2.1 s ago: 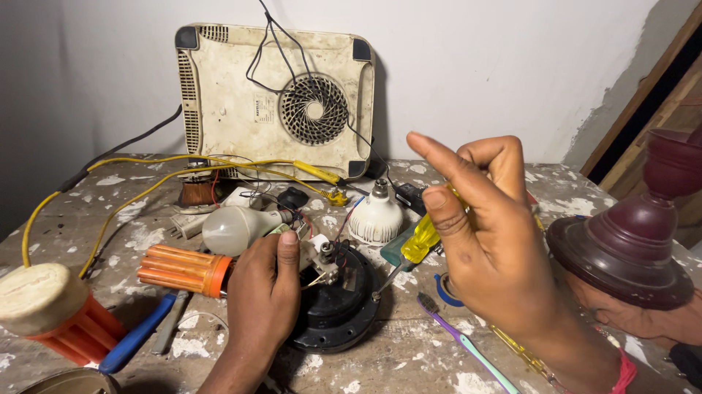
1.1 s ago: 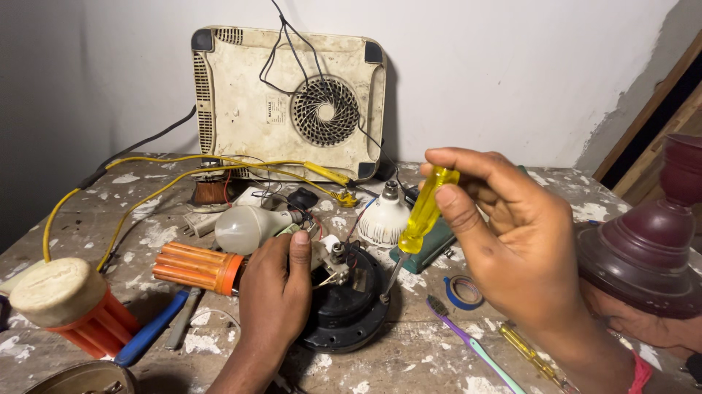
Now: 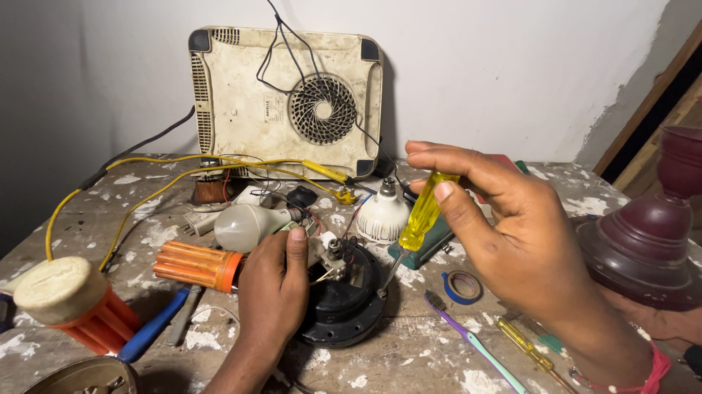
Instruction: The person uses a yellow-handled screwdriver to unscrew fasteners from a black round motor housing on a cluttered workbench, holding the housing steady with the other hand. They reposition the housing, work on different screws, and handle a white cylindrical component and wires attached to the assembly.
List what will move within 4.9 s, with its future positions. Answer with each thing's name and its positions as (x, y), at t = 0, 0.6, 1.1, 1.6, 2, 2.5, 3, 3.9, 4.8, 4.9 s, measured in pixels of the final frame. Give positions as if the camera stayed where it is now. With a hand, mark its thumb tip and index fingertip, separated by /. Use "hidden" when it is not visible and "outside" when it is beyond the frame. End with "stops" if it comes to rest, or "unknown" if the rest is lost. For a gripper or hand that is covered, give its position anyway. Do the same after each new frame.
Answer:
yellow-handled screwdriver: (416, 228) (413, 229) (415, 226) (413, 229) (415, 231) (421, 231) (430, 219) (418, 309) (420, 336) (416, 337)
right hand: (434, 190)/(414, 156) (424, 191)/(409, 154) (431, 191)/(433, 144) (425, 200)/(424, 162) (421, 201)/(422, 158) (432, 199)/(419, 156) (440, 188)/(435, 144) (438, 362)/(439, 346) (431, 389)/(422, 356) (425, 359)/(419, 332)

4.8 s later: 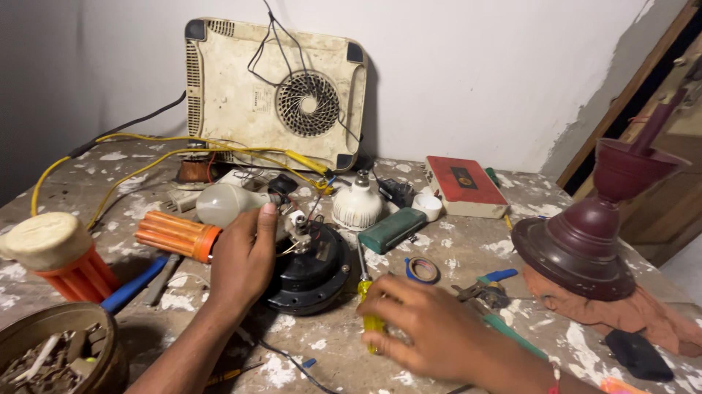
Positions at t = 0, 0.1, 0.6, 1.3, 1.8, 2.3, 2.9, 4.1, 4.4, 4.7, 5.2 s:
black round motor housing: (307, 271) (306, 271) (307, 269) (305, 269) (305, 270) (306, 267) (303, 269) (287, 244) stops
small metal screw: (346, 268) (346, 268) (346, 268) (345, 266) (347, 266) (357, 247) (358, 244) (352, 241) (349, 245) (342, 244) (353, 238)
left hand: (270, 206)/(270, 223) (270, 207)/(271, 221) (270, 204)/(271, 213) (271, 205)/(270, 217) (270, 206)/(270, 216) (271, 204)/(272, 218) (269, 206)/(267, 224) (342, 261)/(337, 261) (339, 257)/(339, 260) (323, 246)/(335, 255) (318, 240)/(335, 256)
right hand: (370, 339)/(367, 314) (367, 314)/(366, 293) (358, 262)/(355, 248) (348, 270)/(347, 261) (349, 268)/(347, 260) (362, 245)/(358, 241) (374, 239)/(366, 237) (370, 235)/(360, 234) (363, 243)/(355, 239) (357, 250)/(346, 240) (354, 249)/(346, 241)

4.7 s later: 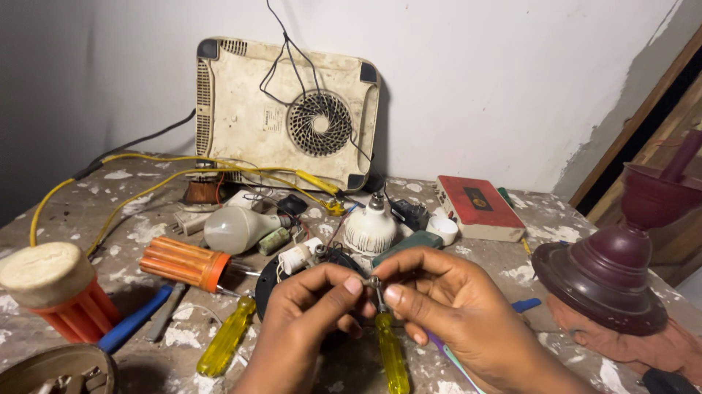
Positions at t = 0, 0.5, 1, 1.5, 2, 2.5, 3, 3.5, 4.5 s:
black round motor housing: (307, 280) (307, 280) (307, 280) (307, 280) (337, 296) (326, 295) stops
small metal screw: (372, 282) (383, 275) (375, 293) (383, 299) (472, 276) (464, 288) (473, 296) (475, 282) (469, 284)
white cylindrical capacitor: (298, 256) (298, 256) (298, 256) (298, 256) (298, 256) (346, 250) stops
left hand: (352, 285)/(364, 295) (344, 278)/(362, 294) (362, 296)/(368, 291) (380, 308)/(376, 297) (311, 278)/(301, 255) (292, 271)/(277, 254) stops
right hand: (393, 293)/(378, 279) (388, 291)/(377, 280) (383, 307)/(380, 279) (399, 307)/(396, 297) (482, 284)/(484, 278) (480, 290)/(479, 286) (482, 293)/(481, 288) (487, 284)/(488, 282) (490, 284)/(488, 273)

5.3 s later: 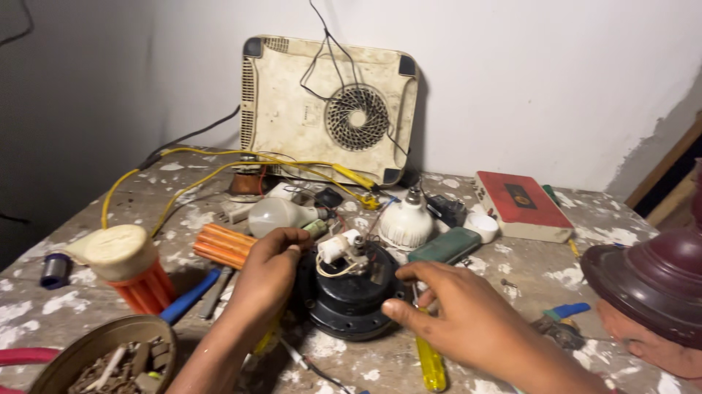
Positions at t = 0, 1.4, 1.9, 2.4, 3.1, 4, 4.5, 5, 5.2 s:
yellow-handled screwdriver: (428, 350) (428, 350) (424, 335) (433, 296) (468, 218) (419, 261) (419, 256) (430, 254) (433, 257)
black round motor housing: (350, 291) (342, 299) (350, 298) (355, 299) (366, 300) stops
white cylindrical capacitor: (338, 246) (338, 246) (338, 246) (342, 269) (338, 268) (322, 244) (314, 252) (316, 258) (318, 257)
left hand: (299, 245)/(310, 238) (296, 253)/(303, 245) (299, 248)/(306, 243) (342, 300)/(333, 241) (376, 299)/(347, 236) (361, 263)/(336, 224) (345, 276)/(339, 236) (338, 292)/(317, 218) (333, 294)/(311, 216)
right hand: (382, 306)/(400, 274) (371, 313)/(368, 256) (413, 348)/(427, 303) (446, 313)/(451, 281) (492, 227)/(485, 215) (428, 261)/(413, 266) (428, 259)/(414, 260) (422, 263)/(417, 265) (416, 275)/(418, 270)

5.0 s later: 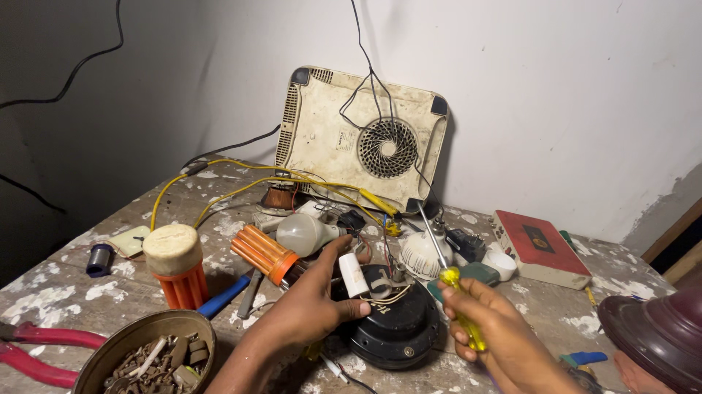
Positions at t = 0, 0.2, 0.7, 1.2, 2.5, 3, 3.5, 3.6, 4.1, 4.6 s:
yellow-handled screwdriver: (453, 285) (454, 288) (443, 292) (449, 290) (454, 270) (445, 275) (496, 302) (509, 315) (529, 336) (512, 333)
black round motor housing: (392, 323) (391, 322) (389, 323) (387, 322) (394, 292) (391, 292) (394, 294) stops
white cylindrical capacitor: (353, 275) (352, 274) (356, 278) (352, 282) (391, 348) stops
left hand: (369, 310)/(352, 237) (363, 312)/(346, 235) (361, 307)/(358, 261) (378, 345)/(355, 256) (399, 306)/(384, 263) (390, 298)/(379, 267) (390, 300)/(381, 268) (393, 299)/(383, 270) (399, 295)/(386, 264) (399, 294)/(386, 263)
right hand: (449, 292)/(442, 294) (440, 304)/(441, 299) (428, 302)/(437, 306) (427, 301)/(434, 300) (433, 278)/(446, 272) (432, 286)/(446, 271) (482, 318)/(497, 301) (506, 333)/(515, 296) (525, 347)/(530, 323) (527, 360)/(524, 333)

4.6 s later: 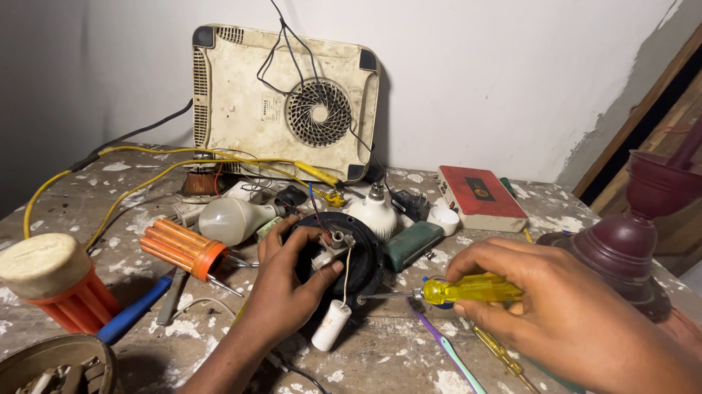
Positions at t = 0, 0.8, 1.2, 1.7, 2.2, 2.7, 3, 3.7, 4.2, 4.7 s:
yellow-handled screwdriver: (448, 291) (433, 296) (432, 291) (430, 291) (412, 264) (395, 273) (396, 280) (402, 245) (393, 247) (396, 239)
right hand: (463, 315)/(461, 288) (446, 321)/(436, 289) (443, 317)/(436, 285) (442, 315)/(437, 281) (393, 271)/(414, 235) (387, 271)/(399, 243) (398, 295)/(394, 260) (389, 237)/(413, 176) (381, 243)/(385, 189) (402, 228)/(400, 178)

